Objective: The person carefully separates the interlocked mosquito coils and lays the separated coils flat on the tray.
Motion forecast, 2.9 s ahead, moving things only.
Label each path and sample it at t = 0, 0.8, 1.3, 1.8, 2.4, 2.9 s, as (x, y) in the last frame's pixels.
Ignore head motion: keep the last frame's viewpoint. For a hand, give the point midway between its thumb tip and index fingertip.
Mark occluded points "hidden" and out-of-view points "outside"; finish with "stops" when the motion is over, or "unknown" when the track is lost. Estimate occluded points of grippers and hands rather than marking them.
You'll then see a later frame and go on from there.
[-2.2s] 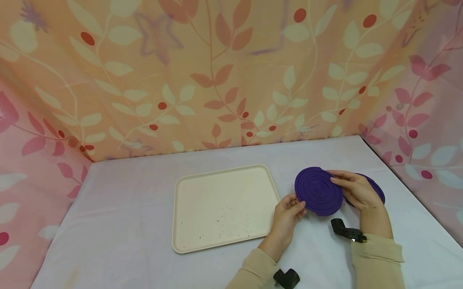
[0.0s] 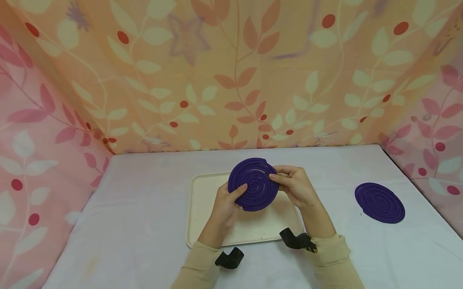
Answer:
purple spiral mosquito coil: (253, 185) (242, 177) (242, 177) (242, 176) (245, 177) (245, 179)
purple spiral mosquito coil: (253, 185) (242, 177) (242, 177) (242, 176) (245, 177) (245, 179)
left hand: (247, 182) (236, 178) (236, 179) (237, 179) (240, 181) (242, 181)
right hand: (269, 174) (248, 176) (249, 176) (249, 177) (252, 176) (254, 176)

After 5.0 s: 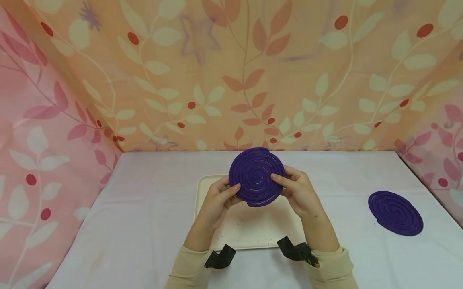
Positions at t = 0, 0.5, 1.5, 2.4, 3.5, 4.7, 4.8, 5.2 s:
purple spiral mosquito coil: (257, 177) (259, 177) (258, 176) (256, 175) (253, 174) (235, 171) (235, 171) (231, 174)
purple spiral mosquito coil: (257, 177) (259, 177) (258, 177) (259, 177) (258, 177) (263, 175) (265, 175) (270, 173)
left hand: (242, 183) (242, 185) (237, 179) (236, 179) (234, 177) (219, 174) stops
right hand: (271, 174) (276, 171) (278, 169) (278, 170) (277, 172) (281, 171) (282, 171) (286, 171)

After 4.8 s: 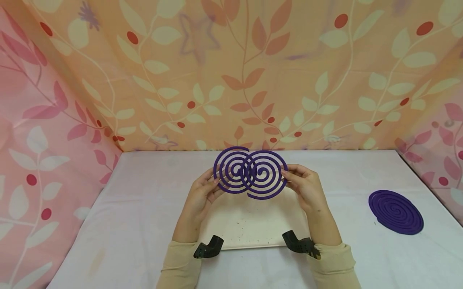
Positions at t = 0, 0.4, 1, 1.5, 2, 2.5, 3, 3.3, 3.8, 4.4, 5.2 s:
purple spiral mosquito coil: (234, 170) (231, 173) (229, 184) stops
purple spiral mosquito coil: (265, 174) (270, 173) (271, 179) stops
left hand: (218, 173) (216, 176) (217, 184) (212, 191) (206, 186) (205, 183) (207, 183) (210, 183) (242, 188) (311, 210) (357, 219)
right hand: (282, 170) (286, 170) (285, 176) (286, 176) (289, 175) (293, 174) (293, 173) (292, 171) (318, 173) (364, 187) (412, 201)

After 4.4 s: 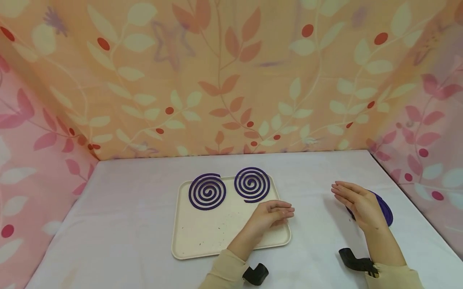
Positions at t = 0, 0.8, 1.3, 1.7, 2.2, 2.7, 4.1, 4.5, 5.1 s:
purple interlocked double mosquito coil: (378, 209) (378, 209) (378, 209) (378, 209) (371, 209) (370, 209) (364, 217) (359, 214) (341, 210)
left hand: (289, 210) (333, 216) (343, 211) (345, 209) (348, 211) (344, 208) (348, 215) (348, 212) (334, 210)
right hand: (338, 186) (380, 197) (403, 205) (405, 211) (404, 210) (402, 212) (380, 217) (378, 213) (361, 208)

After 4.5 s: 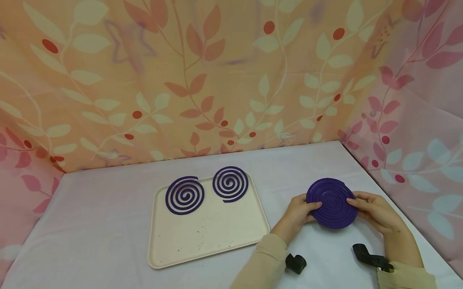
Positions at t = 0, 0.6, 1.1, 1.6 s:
purple interlocked double mosquito coil: (331, 203) (315, 201) (294, 206) (276, 210)
left hand: (323, 203) (309, 202) (289, 206) (271, 209)
right hand: (349, 201) (333, 198) (304, 207) (284, 211)

